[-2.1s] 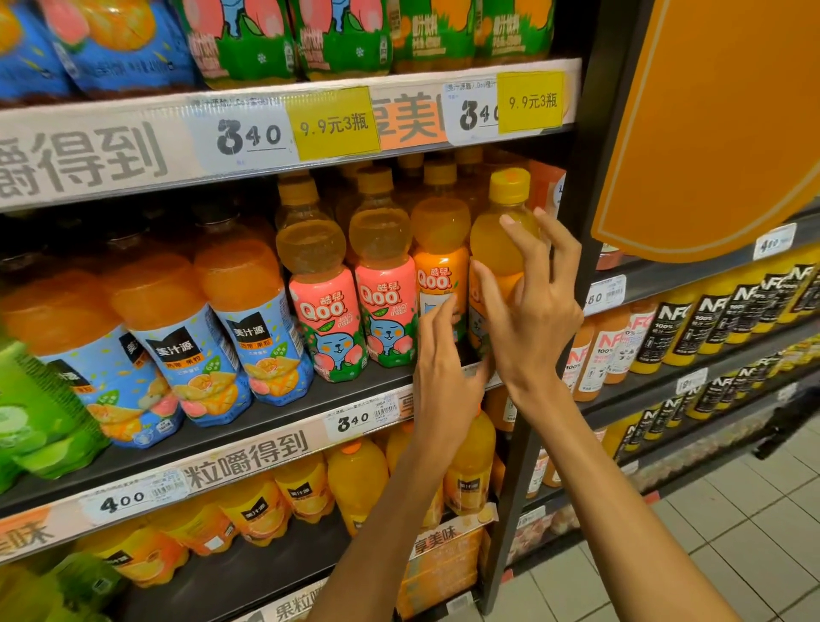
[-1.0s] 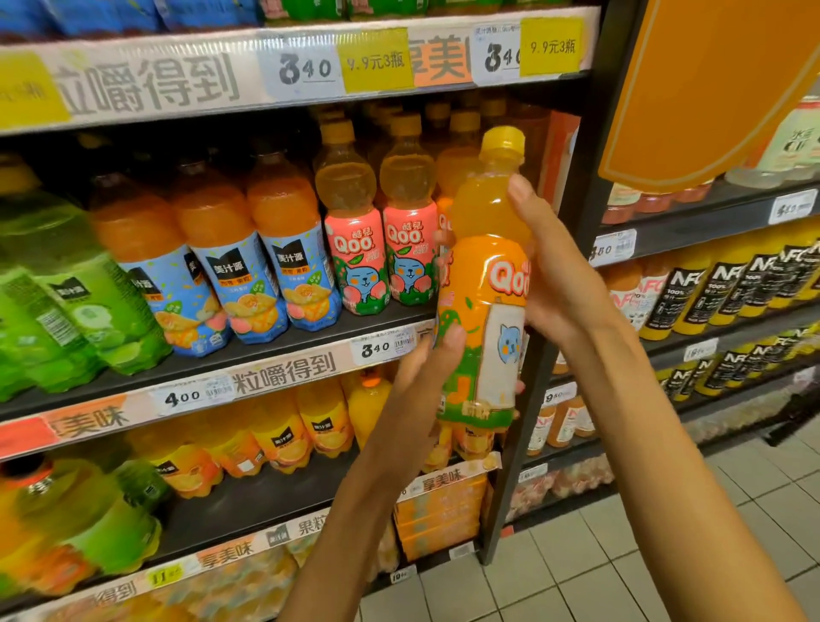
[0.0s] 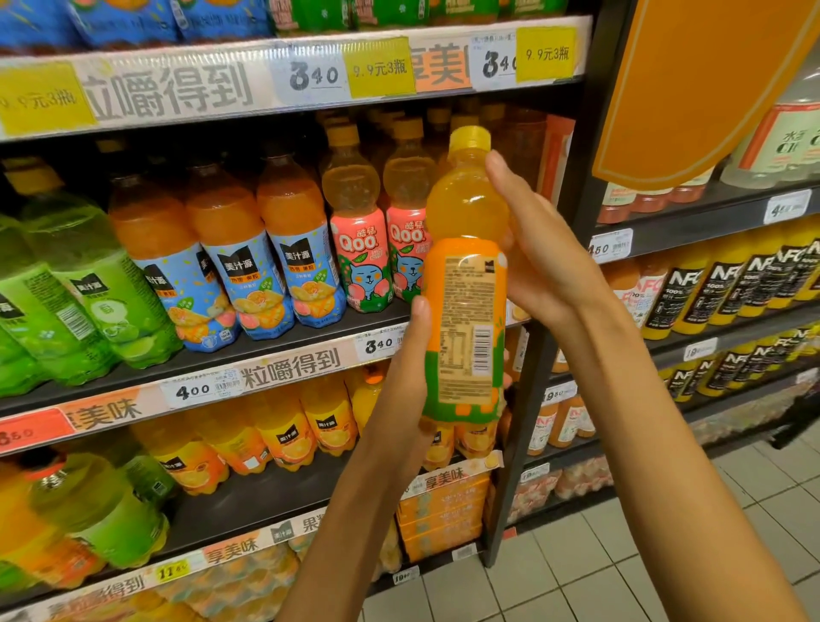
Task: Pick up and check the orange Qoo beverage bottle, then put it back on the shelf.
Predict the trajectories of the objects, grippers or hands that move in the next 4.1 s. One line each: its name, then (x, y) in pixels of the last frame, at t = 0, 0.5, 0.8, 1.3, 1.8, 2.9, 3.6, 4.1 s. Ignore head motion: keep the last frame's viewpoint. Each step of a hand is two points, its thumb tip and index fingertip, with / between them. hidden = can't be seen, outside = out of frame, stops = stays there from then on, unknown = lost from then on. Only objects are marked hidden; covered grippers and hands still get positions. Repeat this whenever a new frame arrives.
orange Qoo bottle with yellow cap: (466, 280) (467, 275) (476, 280) (482, 276) (470, 288) (469, 277) (500, 285) (482, 270)
left hand: (431, 305)/(490, 314) (436, 305)/(480, 306) (437, 309)/(518, 336) (438, 301)/(522, 324) (436, 304)/(500, 313) (501, 369)/(477, 316) (488, 378)/(480, 317) (446, 301)/(506, 319)
right hand: (475, 161)/(446, 180) (461, 155)/(443, 186) (472, 158)/(444, 184) (476, 149)/(452, 179) (466, 170)/(447, 200) (480, 186)/(449, 173) (530, 194)/(460, 171) (501, 165)/(459, 165)

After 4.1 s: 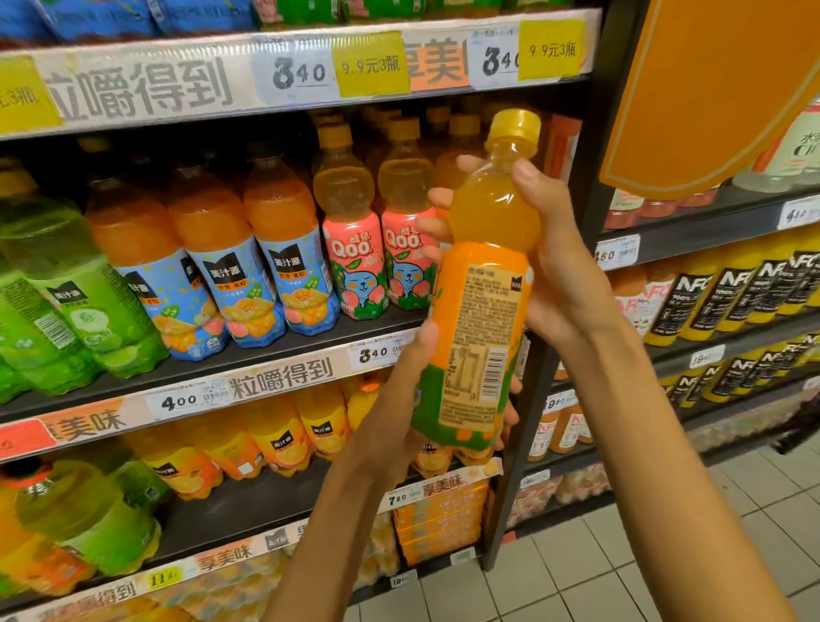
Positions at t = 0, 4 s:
orange Qoo bottle with yellow cap: (479, 285) (512, 203)
left hand: (440, 319)/(505, 336) (438, 212)/(434, 192)
right hand: (501, 172)/(455, 171) (505, 230)/(544, 165)

